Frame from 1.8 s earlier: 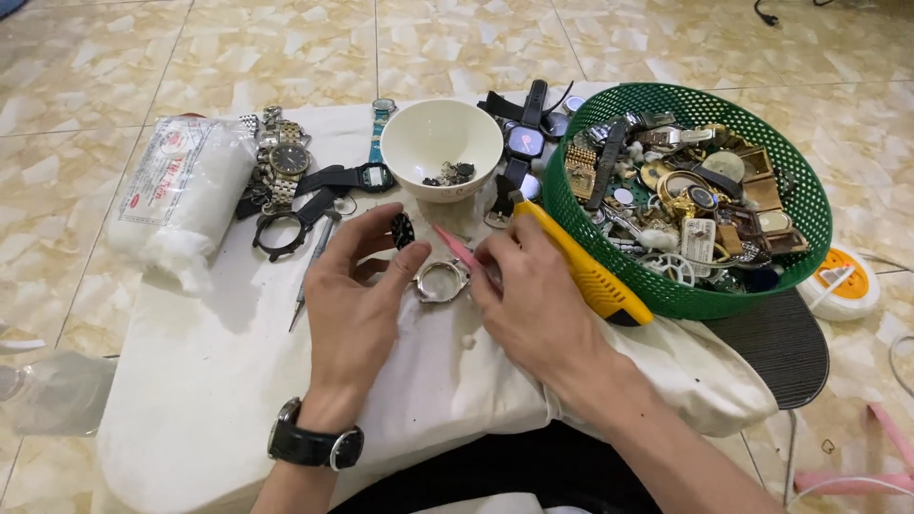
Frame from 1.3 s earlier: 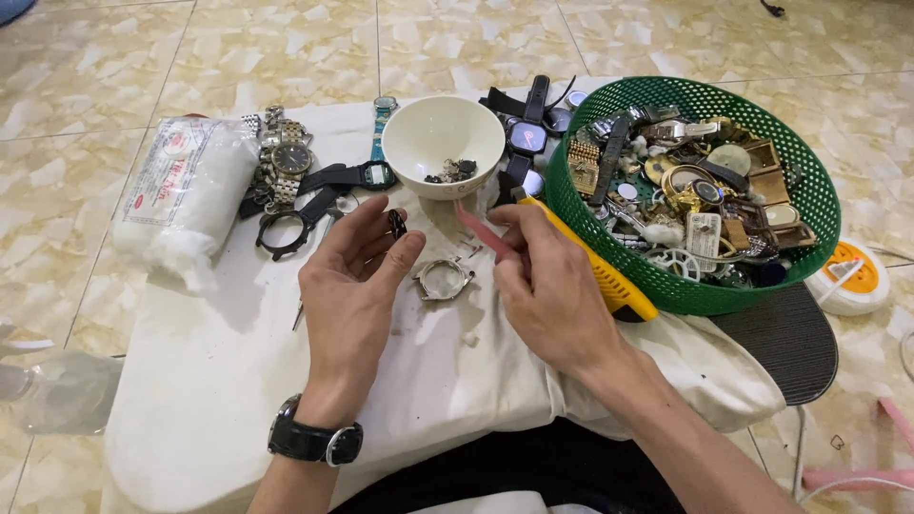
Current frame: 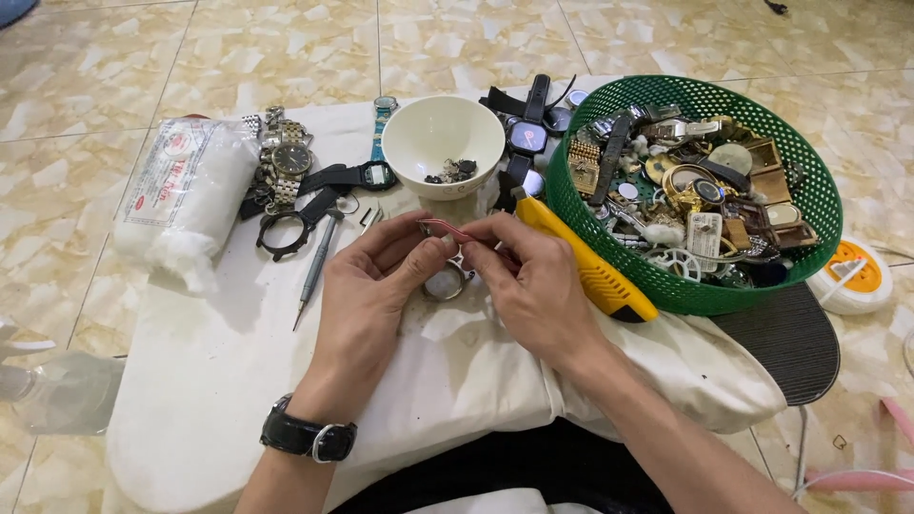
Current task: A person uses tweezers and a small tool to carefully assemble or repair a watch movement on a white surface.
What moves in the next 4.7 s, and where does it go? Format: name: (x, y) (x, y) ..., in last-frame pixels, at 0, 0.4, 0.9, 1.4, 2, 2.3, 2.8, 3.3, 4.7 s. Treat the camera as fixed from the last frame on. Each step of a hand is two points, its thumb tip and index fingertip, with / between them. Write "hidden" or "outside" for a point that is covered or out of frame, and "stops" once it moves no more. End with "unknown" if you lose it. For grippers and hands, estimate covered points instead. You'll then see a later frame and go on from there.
watch movement with black dial: (430, 231) (430, 232) (430, 235) (431, 236) (432, 236) (433, 236) (406, 238) (410, 241) (380, 231)
left hand: (445, 243)/(429, 213) (449, 245)/(431, 215) (453, 251)/(433, 218) (453, 252)/(433, 219) (456, 255)/(434, 220) (457, 254)/(435, 221) (444, 253)/(401, 221) (444, 255)/(404, 221) (414, 234)/(379, 218)
right hand: (470, 247)/(451, 239) (473, 249)/(453, 242) (472, 248)/(454, 241) (472, 247)/(455, 242) (473, 249)/(456, 243) (473, 249)/(456, 244) (473, 245)/(462, 227) (474, 243)/(462, 228) (440, 286)/(425, 240)

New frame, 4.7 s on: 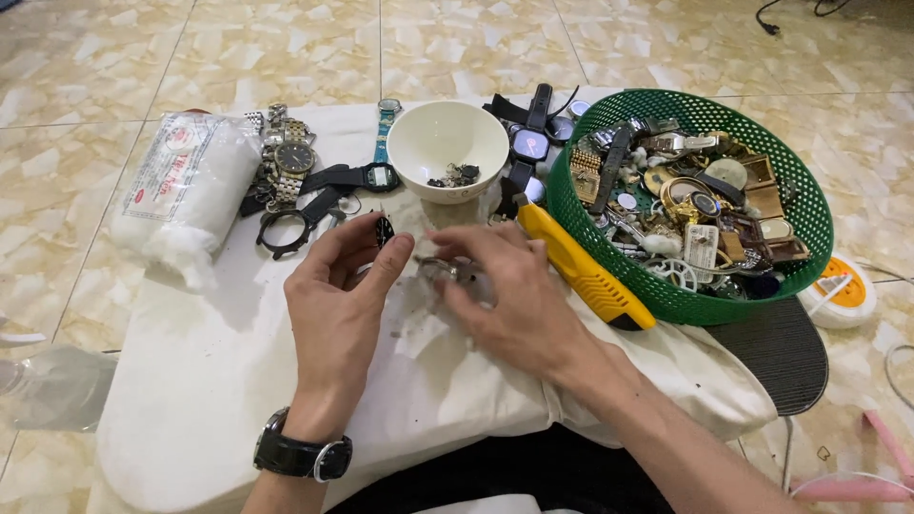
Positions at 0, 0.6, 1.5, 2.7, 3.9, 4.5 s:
pink tweezers: hidden hidden hidden hidden (466, 259) (464, 234)
silver watch case: (446, 271) (442, 258) (417, 248) (416, 269) stops
left hand: (419, 236)/(383, 218) (407, 232)/(373, 218) (392, 227)/(365, 217) (432, 247)/(396, 203) (412, 241)/(366, 215) (426, 243)/(392, 216)
right hand: (443, 288)/(428, 242) (464, 241)/(449, 226) (423, 276)/(423, 220) (403, 290)/(410, 271) (466, 268)/(468, 253) (466, 259)/(463, 232)

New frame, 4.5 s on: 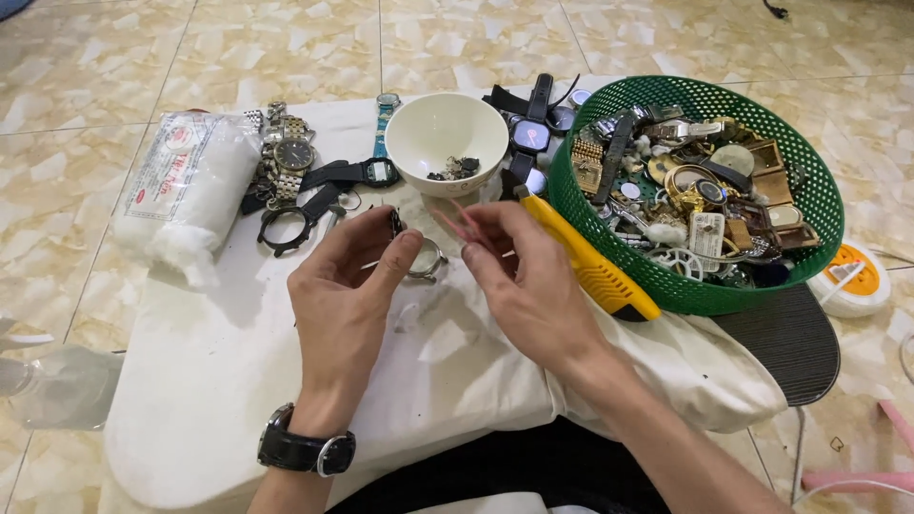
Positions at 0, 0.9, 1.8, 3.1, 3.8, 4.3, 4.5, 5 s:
watch movement with black dial: (396, 224) (409, 229) (412, 229) (437, 253) (432, 256) (443, 252) (439, 248) (432, 254)
pink tweezers: (463, 227) (435, 232) (441, 232) (490, 228) (494, 232) (501, 219) (496, 219) (480, 217)
left hand: (425, 236)/(391, 211) (427, 244)/(408, 207) (427, 239)/(418, 210) (405, 241)/(450, 227) (394, 238)/(450, 237) (353, 235)/(342, 223) (362, 248)/(344, 232) (345, 239)/(344, 229)
right hand: (465, 252)/(462, 225) (448, 244)/(435, 238) (454, 248)/(441, 239) (459, 245)/(451, 231) (458, 247)/(458, 239) (470, 240)/(496, 268) (462, 235)/(466, 256) (447, 245)/(451, 252)

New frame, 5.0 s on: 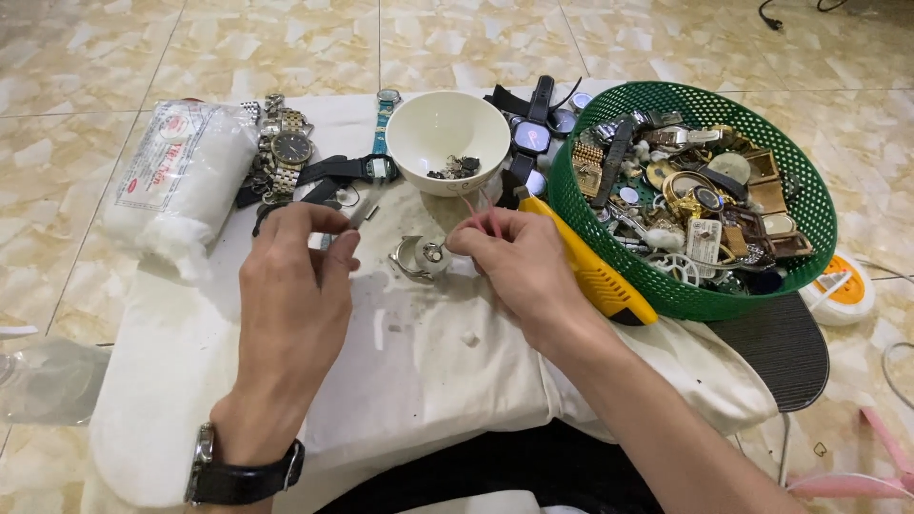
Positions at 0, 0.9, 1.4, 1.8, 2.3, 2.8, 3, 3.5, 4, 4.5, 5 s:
watch movement with black dial: (433, 253) (457, 245) (459, 249) (458, 249) (454, 256) (436, 258) (432, 259) stops
pink tweezers: (481, 217) (515, 219) (515, 216) (514, 218) (513, 223) (476, 218) stops
silver watch case: (414, 258) (411, 256) (405, 221) (416, 234) (426, 264) stops
silver metal tweezers: (351, 224) (405, 246) (403, 198) (391, 218) (411, 244) (395, 246) (402, 257) (394, 255) (390, 278) stops
left hand: (345, 235)/(344, 224) (430, 279)/(401, 238) (396, 215)/(380, 215) (387, 237)/(382, 221) (410, 253)/(421, 235) (400, 258)/(396, 239) (402, 267)/(400, 256) (384, 268)/(386, 254) (400, 284)/(395, 269) (397, 277)/(396, 272) (395, 278)/(395, 273)
right hand: (448, 244)/(452, 251) (483, 235)/(479, 241) (487, 235)/(487, 242) (481, 239)/(479, 238) (466, 250)/(472, 256) (457, 241)/(454, 253) (454, 240)/(449, 251) (454, 245)/(456, 254) stops

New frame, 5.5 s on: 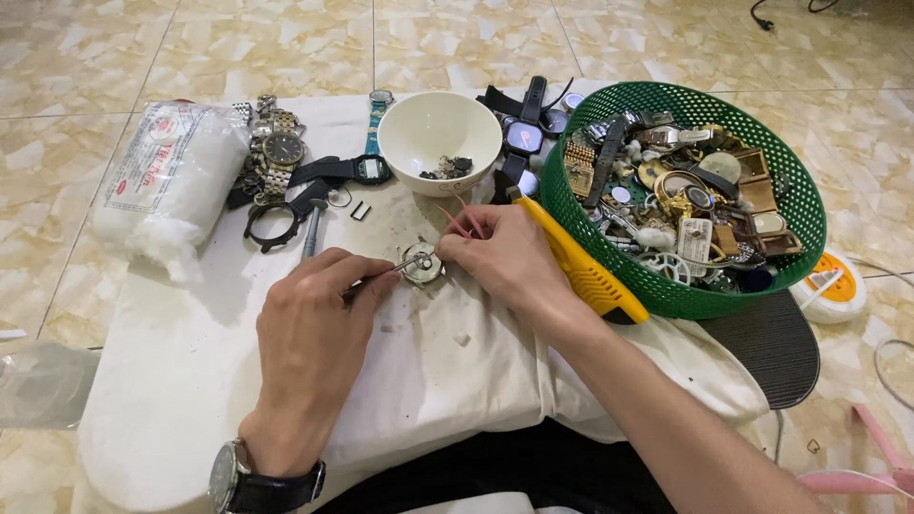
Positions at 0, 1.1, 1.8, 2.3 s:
pink tweezers: (466, 223) (478, 210) (477, 242) (492, 314)
right hand: (446, 250)/(448, 255) (471, 219)/(467, 233) (473, 242)/(485, 256) (464, 261)/(466, 286)

